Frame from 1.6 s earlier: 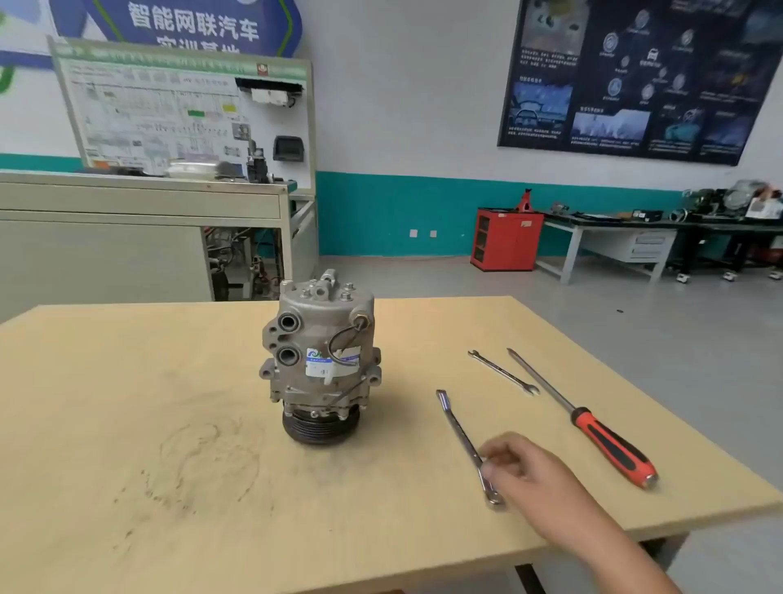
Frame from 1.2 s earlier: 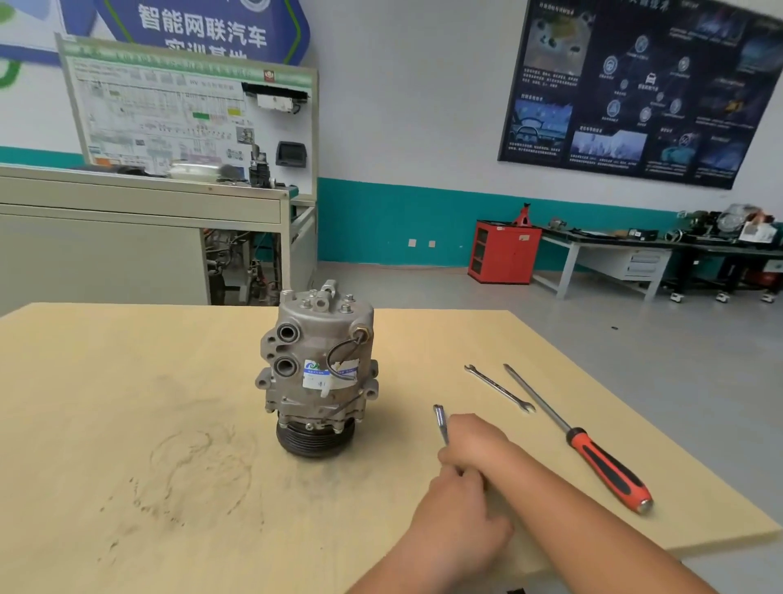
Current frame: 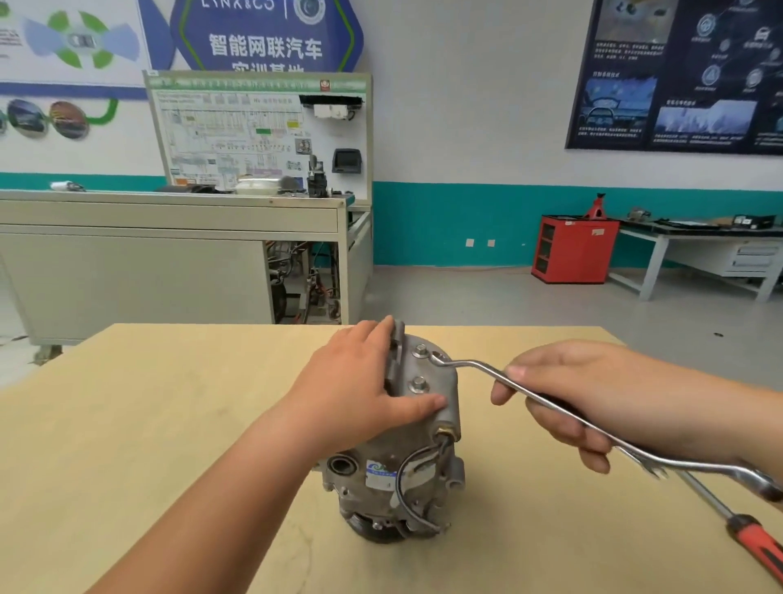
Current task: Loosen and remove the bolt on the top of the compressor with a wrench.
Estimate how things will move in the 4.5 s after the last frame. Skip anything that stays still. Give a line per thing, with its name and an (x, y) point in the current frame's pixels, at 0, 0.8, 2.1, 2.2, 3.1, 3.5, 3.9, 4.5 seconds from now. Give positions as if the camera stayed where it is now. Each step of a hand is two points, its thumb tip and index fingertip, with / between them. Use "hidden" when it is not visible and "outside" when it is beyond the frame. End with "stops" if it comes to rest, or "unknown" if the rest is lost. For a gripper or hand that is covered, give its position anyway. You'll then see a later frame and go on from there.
silver offset ring wrench: (599, 431) (476, 383) (462, 376) (468, 340) (471, 474) (552, 463) (569, 401) (479, 329)
left hand: (448, 399)/(398, 306) (460, 394)/(392, 306) (419, 358)/(404, 298) (416, 374)/(400, 295) (451, 402)/(397, 301) (449, 398)/(396, 301) (450, 411)/(442, 376) (451, 418)/(444, 368)
right hand: (496, 369)/(483, 406) (471, 364)/(486, 403) (458, 355)/(507, 385) (468, 329)/(515, 360) (426, 395)/(426, 424) (457, 389)/(460, 427) (482, 372)/(458, 385) (481, 301)/(456, 315)

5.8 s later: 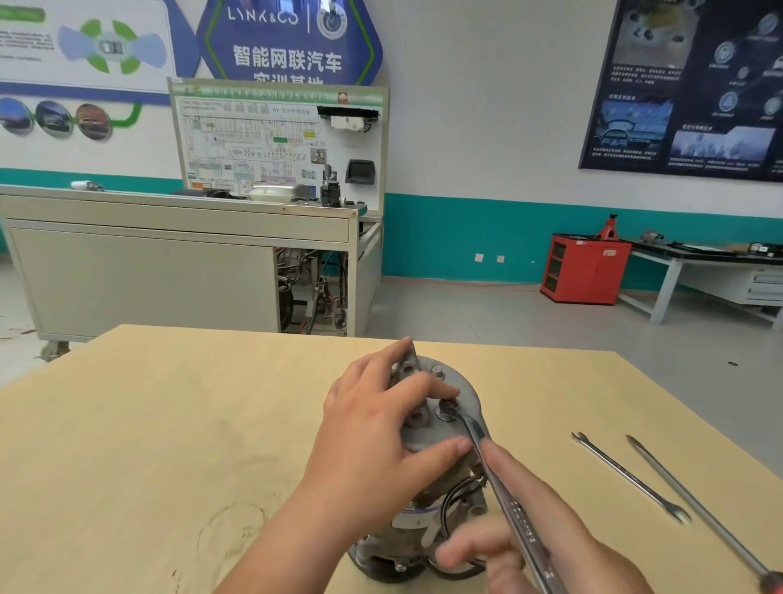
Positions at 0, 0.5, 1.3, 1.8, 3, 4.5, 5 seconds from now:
silver offset ring wrench: hidden hidden (612, 439) (516, 492) (564, 489) (494, 333) (552, 495)

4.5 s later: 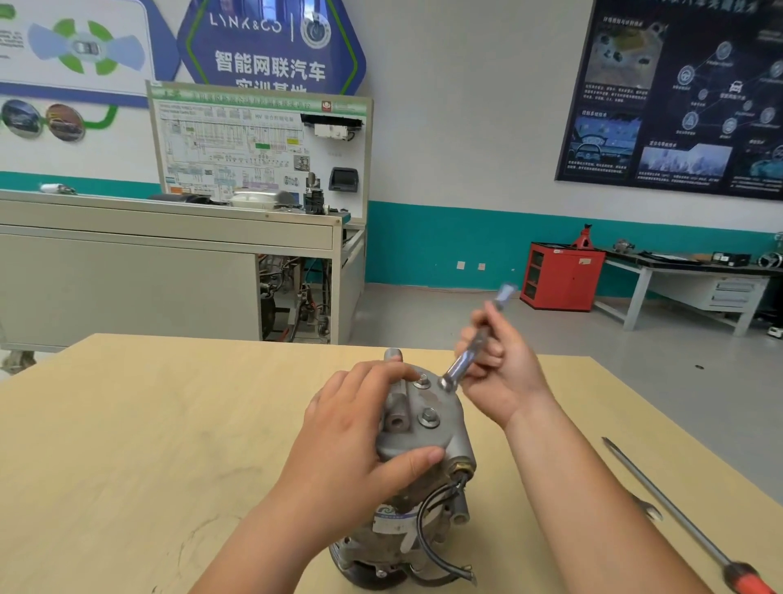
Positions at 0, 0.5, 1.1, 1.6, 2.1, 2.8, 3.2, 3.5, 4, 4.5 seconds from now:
silver offset ring wrench: (477, 340) (532, 492) (534, 494) (575, 437) (460, 334) (548, 487) (513, 494) (535, 505) (515, 381) (510, 344)
left hand: (451, 461)/(430, 392) (449, 458)/(431, 364) (446, 456)/(441, 399) (444, 456)/(439, 407) (451, 462)/(438, 380) (451, 467)/(444, 376) (450, 460)/(451, 383) (449, 458)/(445, 400) (447, 461)/(441, 416) (449, 468)/(426, 363)
right hand: (479, 303)/(470, 317) (488, 547)/(472, 524) (596, 528)/(476, 457) (557, 405)/(517, 412) (459, 312)/(442, 316) (515, 496)/(484, 457) (464, 500)/(438, 422) (519, 498)/(457, 442) (504, 360)/(503, 370) (518, 328)/(513, 330)

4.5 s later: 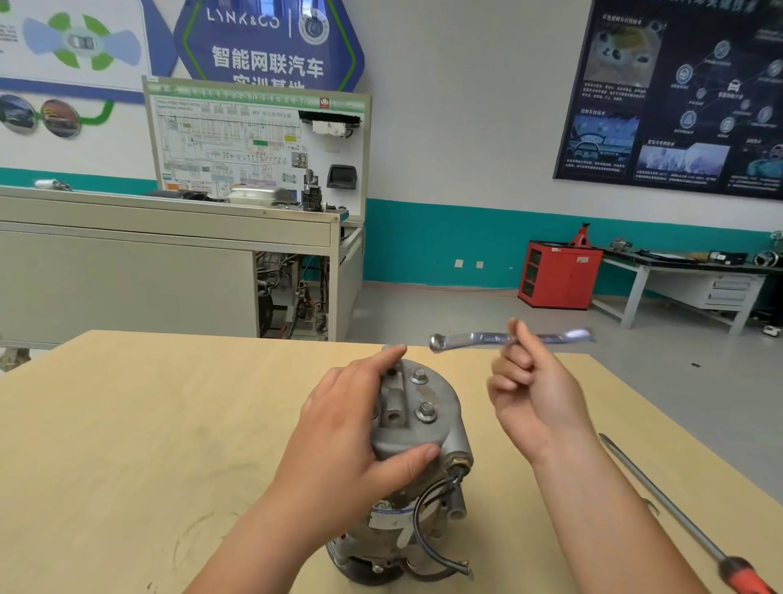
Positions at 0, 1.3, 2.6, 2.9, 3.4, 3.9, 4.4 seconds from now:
silver offset ring wrench: (508, 339) (426, 347) (519, 482) (518, 479) (433, 334) (556, 368) (519, 479)
left hand: (446, 463)/(422, 357) (451, 462)/(445, 412) (446, 459)/(445, 399) (443, 458)/(441, 405) (445, 457)/(443, 399) (443, 459)/(428, 355) (451, 445)/(445, 360)
right hand: (515, 323)/(510, 326) (410, 312)/(392, 323) outside/(478, 480) (546, 585)/(471, 477) (410, 309)/(413, 328) (583, 358)/(522, 348) (535, 545)/(449, 438)

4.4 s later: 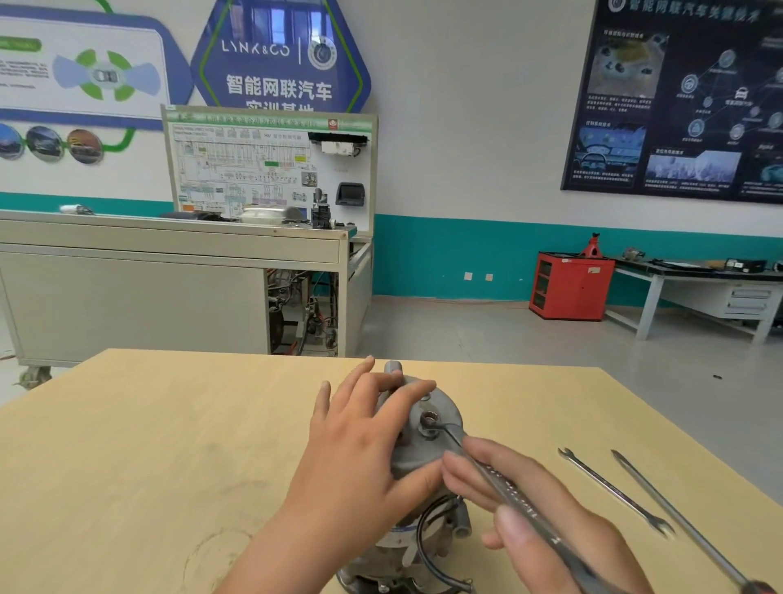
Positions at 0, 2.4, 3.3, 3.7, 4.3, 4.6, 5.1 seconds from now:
silver offset ring wrench: (511, 496) (488, 490) (422, 362) (524, 367) (511, 490) (496, 497) (512, 388)
left hand: (450, 462)/(445, 378) (446, 465)/(439, 387) (447, 472)/(440, 431) (448, 479)/(406, 345) (451, 474)/(443, 383) (449, 474)/(445, 418) (445, 480)/(442, 433)
right hand: (523, 562)/(445, 455) (434, 509)/(463, 563) (402, 334)/(416, 363) (524, 351)/(534, 348) (570, 591)/(461, 486) outside/(439, 497) (507, 364)/(496, 382)

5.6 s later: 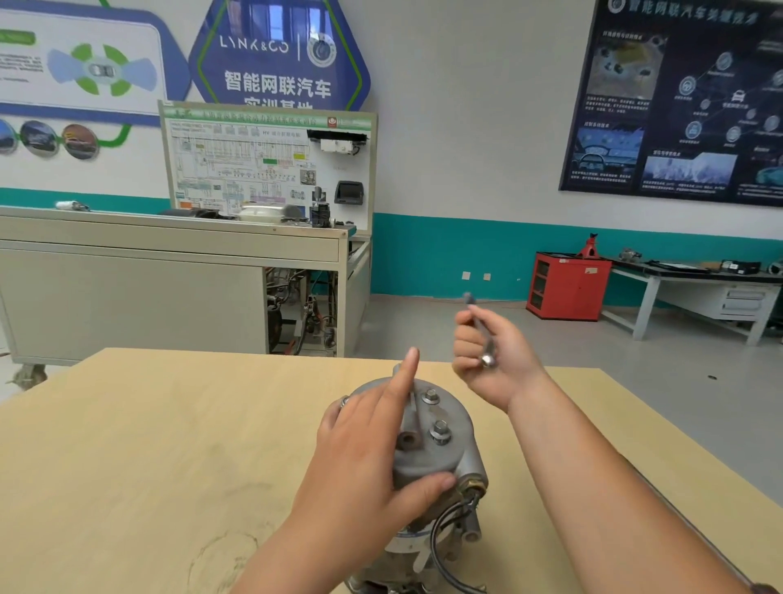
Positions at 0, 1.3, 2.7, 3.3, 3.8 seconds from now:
silver offset ring wrench: (481, 331) (454, 367) (520, 508) (482, 375) (505, 357)
left hand: (459, 490)/(419, 351) (467, 492)/(468, 436) (465, 489)/(454, 407) (466, 491)/(450, 438) (458, 489)/(441, 390)
right hand: (461, 309)/(459, 316) (446, 332)/(440, 338) (517, 483)/(469, 517) (488, 350)/(480, 358) (496, 331)/(490, 332)

